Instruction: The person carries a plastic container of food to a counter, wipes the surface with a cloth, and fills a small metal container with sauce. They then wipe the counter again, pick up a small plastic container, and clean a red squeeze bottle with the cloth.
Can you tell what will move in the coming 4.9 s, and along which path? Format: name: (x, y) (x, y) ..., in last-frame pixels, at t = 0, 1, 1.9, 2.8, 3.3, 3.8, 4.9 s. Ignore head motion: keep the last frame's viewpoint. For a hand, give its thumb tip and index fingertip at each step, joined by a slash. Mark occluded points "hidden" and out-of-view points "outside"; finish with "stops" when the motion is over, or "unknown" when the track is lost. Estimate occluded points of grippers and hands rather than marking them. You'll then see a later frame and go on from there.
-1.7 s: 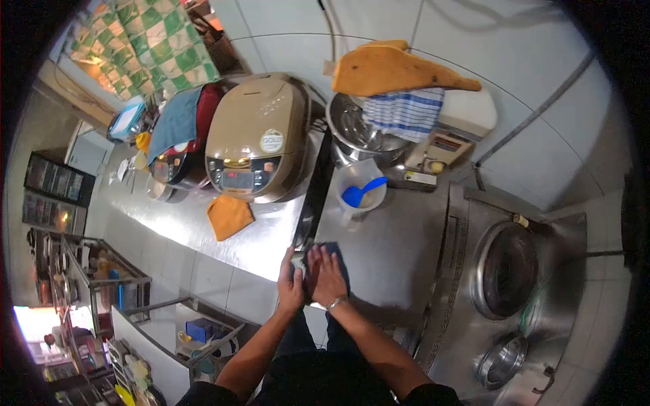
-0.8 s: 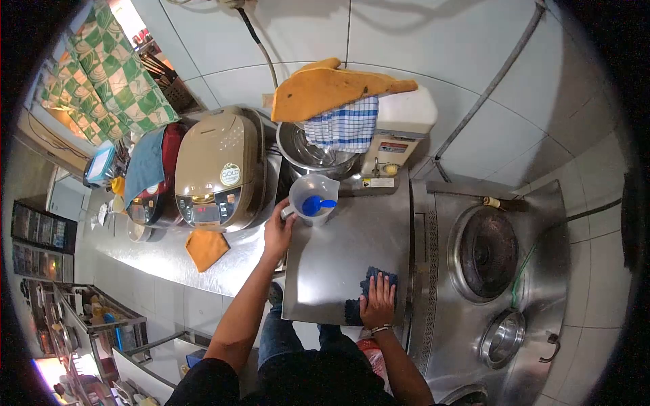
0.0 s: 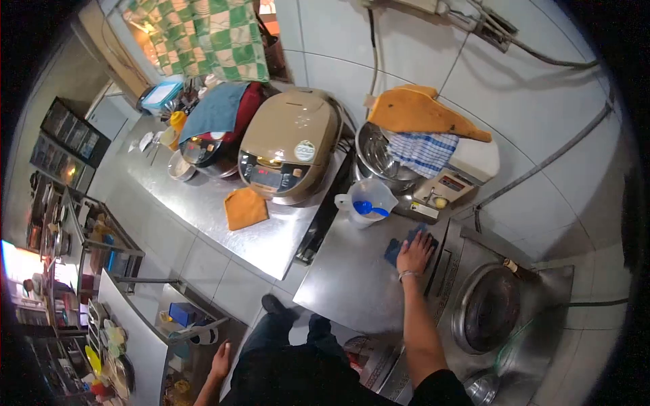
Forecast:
dark blue cloth: (406, 249) (394, 318) hidden hidden hidden hidden hidden
left hand: (231, 344)/(232, 340) (208, 393)/(209, 389) outside outside outside outside outside
right hand: (406, 242)/(421, 231) (405, 314)/(417, 314) (285, 262)/(293, 261) (235, 237)/(244, 217) (202, 347)/(197, 327) outside (99, 364)/(101, 365)

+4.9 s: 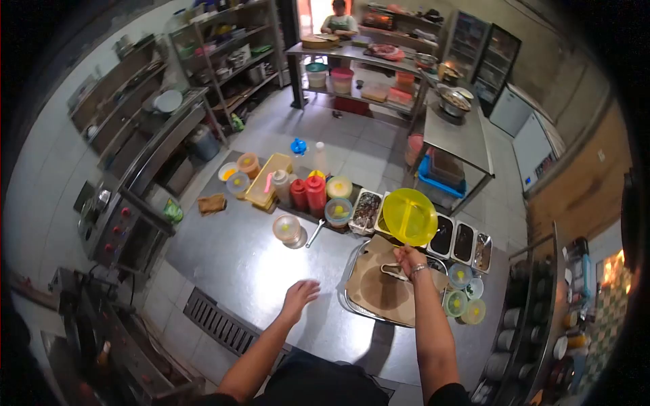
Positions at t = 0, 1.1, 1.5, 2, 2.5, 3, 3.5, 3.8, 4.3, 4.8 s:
small rectangular metal sauce pan: (366, 211) (366, 211) (366, 211) (366, 211) (361, 223) (335, 265) (324, 301) stops
clear plastic wrap: (366, 211) (366, 211) (366, 211) (366, 211) (361, 223) (335, 265) (324, 301) (323, 303) (324, 305) (323, 309)
left hand: (308, 282)/(315, 283) (358, 235)/(360, 248) (368, 242)/(376, 254) (356, 222)/(357, 226) (351, 236)/(353, 238) (322, 279)/(325, 278) (310, 318)/(311, 321) (305, 323)/(306, 324) (310, 320)/(307, 319) (308, 324)/(302, 312)
right hand: (407, 242)/(403, 245) (409, 316)/(408, 313) (409, 322)/(411, 317) (405, 331)/(404, 327) (378, 350)/(382, 345) (363, 341)/(368, 335) (334, 332)/(333, 329) (328, 327)/(324, 329) (333, 324)/(329, 326) (336, 326)/(334, 331)

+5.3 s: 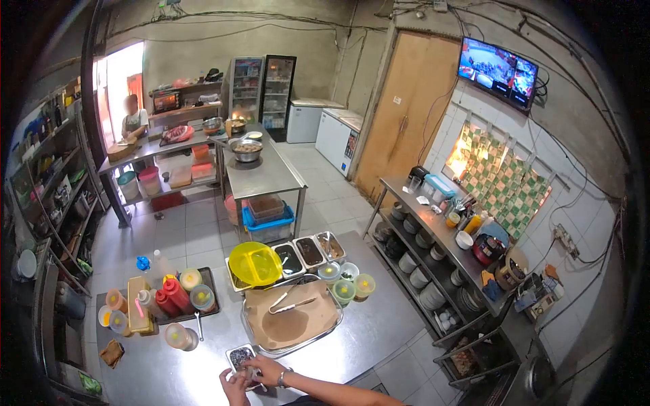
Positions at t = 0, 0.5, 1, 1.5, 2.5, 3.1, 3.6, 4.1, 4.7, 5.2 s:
small rectangular metal sauce pan: (243, 362) (246, 370) (247, 369) (243, 371) (227, 381) (230, 378) (236, 379) (245, 374) (295, 387) outside
clear plastic wrap: (242, 359) (241, 355) (242, 355) (240, 355) (249, 340) (259, 366) (279, 359) (322, 366) outside outside
left hand: (243, 377)/(229, 370) (245, 395)/(246, 395) (254, 390)/(257, 390) (244, 389)/(245, 393) (222, 401)/(221, 405) (223, 398)/(223, 402) (224, 397)/(224, 401) (232, 390)/(231, 394) (271, 400)/(270, 403) outside
right hand: (254, 375)/(246, 364) (249, 354)/(250, 351) (250, 355)/(252, 351) (248, 355)/(252, 351) (266, 316)/(256, 321) (264, 376)/(256, 357) (284, 361)/(286, 358) (326, 377)/(324, 368) outside outside

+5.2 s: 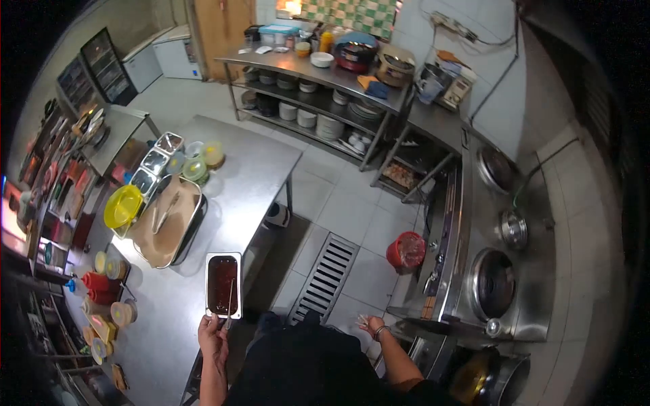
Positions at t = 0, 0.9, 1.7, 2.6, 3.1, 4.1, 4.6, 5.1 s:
dark blue cloth: (377, 89) (377, 89) (377, 89) (377, 89) (377, 89) (378, 89) (421, 97) (462, 141)
small rectangular metal sauce pan: (223, 285) (344, 212) (395, 143) (450, 116) stops
clear plastic wrap: (362, 322) (400, 283) hidden hidden hidden hidden hidden hidden
left hand: (214, 313)/(216, 314) (327, 230)/(327, 230) (384, 151)/(385, 152) (444, 116)/(443, 117) (446, 115)/(445, 117) (381, 88)/(374, 81) (427, 86)/(424, 88) (448, 102)/(443, 107)
right hand: (365, 316)/(362, 315) (400, 285)/(399, 284) (401, 274)/(394, 280) (458, 124)/(455, 124) (456, 124)/(454, 123) (461, 129)/(459, 130) (442, 101)/(442, 97) (466, 129)/(467, 132)

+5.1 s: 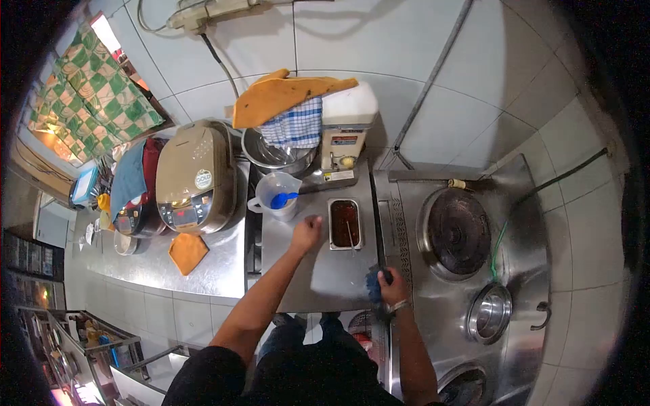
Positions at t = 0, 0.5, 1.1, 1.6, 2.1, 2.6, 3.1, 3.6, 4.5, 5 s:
dark blue cloth: (376, 283) (358, 195) (361, 227) (379, 273) (371, 251) (362, 254) hidden hidden (416, 296) (352, 274)
left hand: (322, 218)/(319, 224) (333, 194)/(327, 207) (333, 194)/(327, 205) (328, 195)/(323, 206) (308, 225)/(314, 231) (311, 227)/(314, 231) (321, 223)/(322, 228) (319, 215)/(320, 220) (328, 190)/(327, 197) (267, 325)/(271, 325)
right hand: (377, 272)/(382, 269) (360, 197)/(355, 194) (367, 231)/(358, 224) (379, 276)/(374, 274) (373, 253)/(374, 239) (368, 253)/(361, 241) (349, 254)/(342, 250) (386, 302)/(384, 296) (418, 297)/(422, 284) (356, 284)/(344, 280)

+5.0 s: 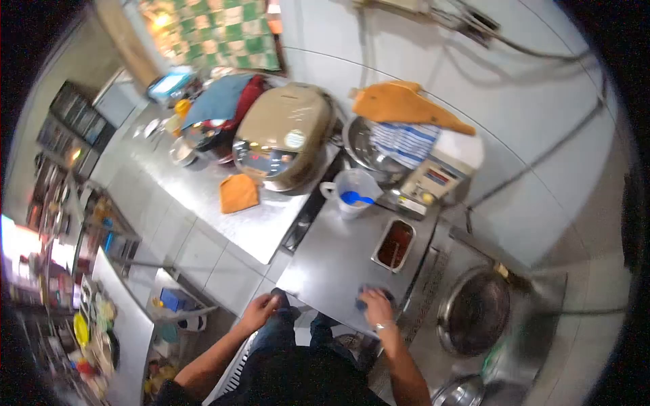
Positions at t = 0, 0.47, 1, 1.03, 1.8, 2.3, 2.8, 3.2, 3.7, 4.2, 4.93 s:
dark blue cloth: (372, 298) (349, 316) (261, 367) (256, 369) (169, 399) (125, 376) stops
round lidded plastic tub with beige contents: hidden hidden (102, 384) (102, 384) (102, 384) (102, 384) (102, 384) (102, 385) (99, 401) outside outside
left hand: (274, 300)/(277, 301) (233, 384)/(240, 384) outside outside outside outside outside outside outside/(93, 401) outside outside
right hand: (373, 309)/(365, 300) (341, 307)/(334, 299) (225, 245)/(223, 240) (223, 253)/(223, 251) outside (119, 390)/(115, 384) (103, 395)/(90, 388) (103, 394)/(91, 381) outside/(85, 395) unknown

